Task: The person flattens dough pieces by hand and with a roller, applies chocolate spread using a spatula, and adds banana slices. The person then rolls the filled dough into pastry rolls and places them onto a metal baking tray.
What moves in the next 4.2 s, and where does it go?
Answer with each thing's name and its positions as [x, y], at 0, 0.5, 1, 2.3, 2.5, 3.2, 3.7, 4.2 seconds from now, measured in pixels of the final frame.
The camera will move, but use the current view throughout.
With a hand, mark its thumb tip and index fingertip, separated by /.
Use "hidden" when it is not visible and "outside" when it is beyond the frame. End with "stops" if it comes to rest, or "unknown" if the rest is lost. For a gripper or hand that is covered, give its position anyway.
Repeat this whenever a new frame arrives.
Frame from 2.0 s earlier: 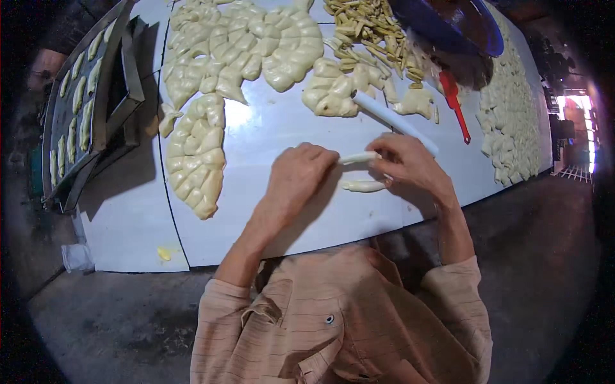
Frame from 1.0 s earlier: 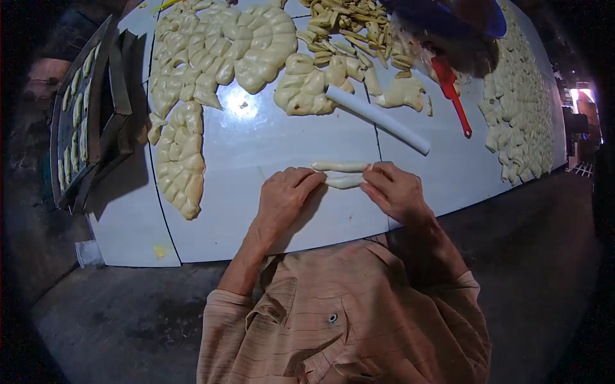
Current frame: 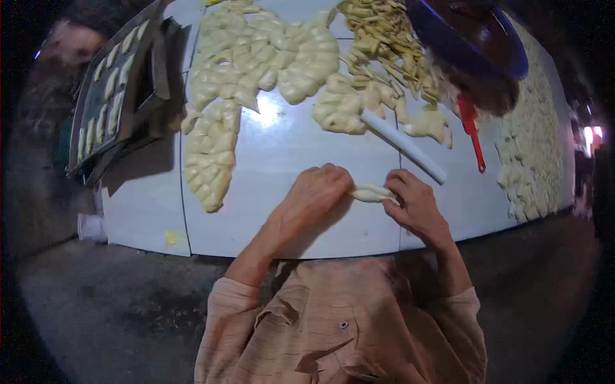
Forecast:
filled dough roll: [371, 190] [309, 171] [108, 123] [106, 83] [106, 84] [86, 104] stops
filled dough roll: [370, 197] [313, 178] [111, 124] [108, 83] [108, 83] [89, 103] stops
left hand: [345, 191]/[347, 186] [278, 194]/[277, 181] [105, 156]/[102, 148] [109, 91]/[107, 93] [108, 92]/[111, 90] [90, 195]/[91, 194] [162, 229]/[161, 226] [170, 233]/[170, 235]
right hand: [390, 202]/[390, 186] [338, 170]/[331, 152] [125, 109]/[117, 102] [106, 77]/[103, 76] [100, 83]/[99, 81] [224, 124]/[232, 115] [328, 172]/[332, 164] [320, 194]/[325, 185]

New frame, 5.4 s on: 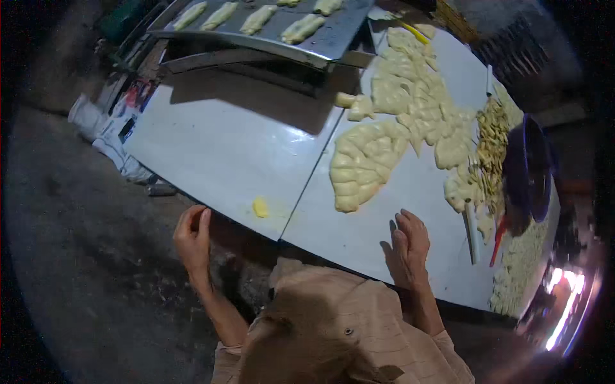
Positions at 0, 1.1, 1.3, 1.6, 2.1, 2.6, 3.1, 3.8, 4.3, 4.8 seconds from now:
larger dough piece: [360, 108] [360, 108] [360, 108] [354, 111] [376, 112] [376, 132] [358, 138] [365, 161] [408, 239] [415, 238]
left hand: [207, 207]/[204, 204] [330, 165]/[325, 155] [348, 128]/[344, 114] [347, 107]/[349, 94] [330, 104]/[336, 88] [374, 134]/[371, 129] [351, 142]/[342, 143] [366, 176]/[363, 146] [400, 235]/[404, 210] [392, 251]/[404, 234]
right hand: [376, 240]/[392, 220] [416, 205]/[427, 194] [389, 135]/[387, 126] [366, 106]/[361, 97] [384, 108]/[377, 100] [379, 129]/[375, 125] [367, 129]/[365, 129] [376, 163]/[373, 150] [409, 237]/[406, 232] [410, 241]/[419, 227]

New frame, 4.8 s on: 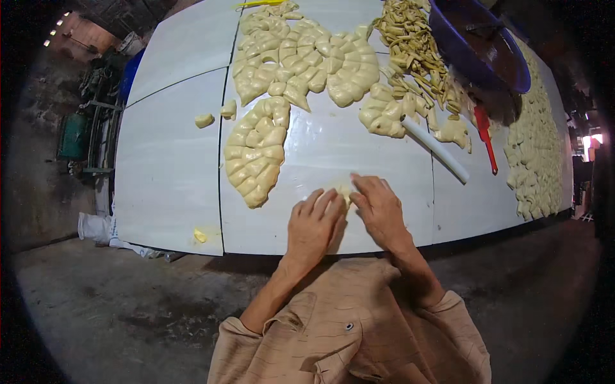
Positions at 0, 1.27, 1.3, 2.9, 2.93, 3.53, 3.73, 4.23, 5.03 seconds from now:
white rolling pin: [435, 150] [435, 147] [432, 146] [347, 191] [345, 193] [342, 220] [340, 217] [351, 215] [343, 145]
left hand: [337, 218]/[338, 195] [357, 239]/[345, 201] [359, 239]/[348, 202] [331, 181]/[323, 151] [330, 184]/[323, 155] [331, 230]/[321, 207] [325, 223]/[315, 199] [332, 226]/[329, 206] [323, 118]/[314, 93]
right hand: [346, 199]/[355, 178] [414, 177]/[424, 154] [426, 170]/[436, 150] [359, 184]/[360, 155] [359, 181]/[359, 150] [355, 226]/[357, 206] [355, 220]/[356, 200] [367, 221]/[367, 201] [360, 162]/[354, 139]

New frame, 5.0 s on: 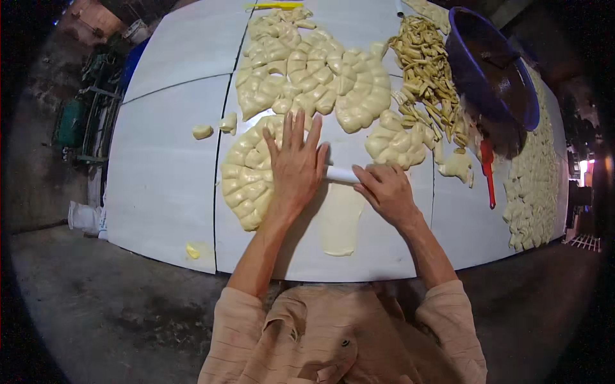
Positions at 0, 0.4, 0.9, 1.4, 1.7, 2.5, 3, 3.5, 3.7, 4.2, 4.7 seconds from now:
smaller dough piece: [228, 123] [228, 123] [228, 123] [220, 124] [251, 134] [400, 237] [395, 225] [388, 230] [391, 232] [400, 228] [400, 228]
white rolling pin: [342, 174] [389, 179] [396, 177] [396, 177] [396, 177] [396, 177] [396, 177] [396, 177] [396, 177] [391, 174] [399, 214]
left hand: [323, 144]/[316, 117] [354, 205]/[343, 171] [353, 211]/[330, 172] [234, 201]/[223, 185] [221, 189]/[214, 174] [386, 251]/[386, 232] [397, 249]/[380, 207] [399, 268]/[388, 238] [387, 263]/[383, 238] [391, 257]/[373, 223] [380, 205]/[363, 174]
right hand: [357, 191]/[354, 168] [383, 202]/[393, 175] [342, 201]/[350, 173] [222, 130]/[216, 119] [254, 131]/[256, 123] [398, 223]/[397, 211] [386, 262]/[394, 218] [382, 253]/[380, 214] [392, 250]/[389, 216] [404, 187]/[407, 168] [408, 204]/[414, 180]

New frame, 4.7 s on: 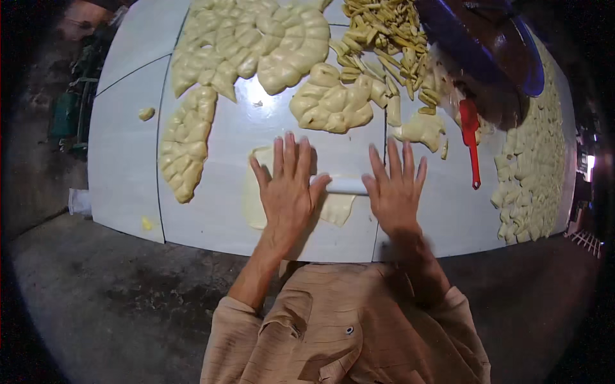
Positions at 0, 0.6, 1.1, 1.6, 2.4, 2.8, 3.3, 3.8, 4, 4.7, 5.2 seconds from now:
white rolling pin: [344, 186] [348, 195] [342, 232] [341, 189] [397, 155] [412, 158] stops
red spatula: [471, 138] [471, 138] [471, 138] [471, 138] [471, 138] [471, 138] [471, 138] [477, 133] [476, 133] [475, 46] [474, 53]
left hand: [324, 174]/[302, 138] [336, 170]/[326, 124] [334, 239]/[319, 204] [324, 161]/[309, 128] [343, 188]/[345, 155] [341, 190]/[334, 147] [283, 183]/[261, 139] [258, 159]/[248, 131] [246, 159]/[226, 133] [325, 232]/[288, 212] [297, 232]/[259, 219]
right hand: [365, 175]/[371, 146] [360, 204]/[362, 166] [355, 243]/[355, 220] [357, 176]/[367, 144] [388, 175]/[401, 147] [334, 191]/[352, 146] [277, 185]/[288, 139] [473, 150]/[487, 142] [476, 151]/[481, 144] [488, 50]/[483, 46] [484, 56]/[480, 50]

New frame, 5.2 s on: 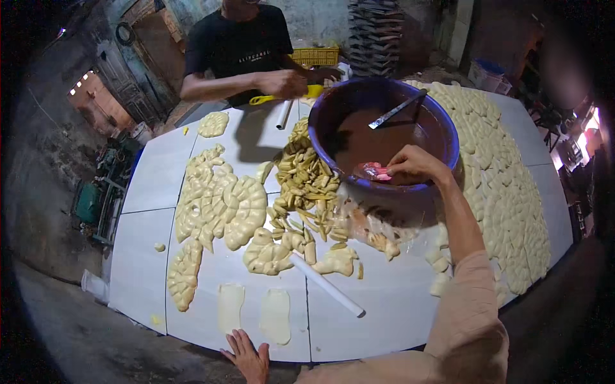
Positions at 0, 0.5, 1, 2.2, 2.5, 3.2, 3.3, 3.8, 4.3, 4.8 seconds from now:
red spatula: [381, 173] [380, 172] [291, 312] [268, 321] [224, 327] [274, 282] [304, 248] [380, 177] [386, 173] [271, 269]
left hand: [264, 342]/[237, 331] [265, 344]/[243, 333] [275, 342]/[246, 329] [282, 341]/[256, 320] [269, 335]/[242, 313] [260, 336]/[240, 316] [257, 339]/[239, 320] [245, 342]/[228, 329] [245, 342]/[231, 329] [256, 337]/[237, 324]
right hand: [389, 170]/[389, 165] [389, 167]/[390, 169] [325, 298]/[324, 289] [305, 315]/[310, 308] [258, 321]/[263, 312] [313, 280]/[316, 273] [339, 249]/[343, 245] [395, 173]/[396, 164] [404, 171]/[406, 173] [309, 256]/[312, 249]

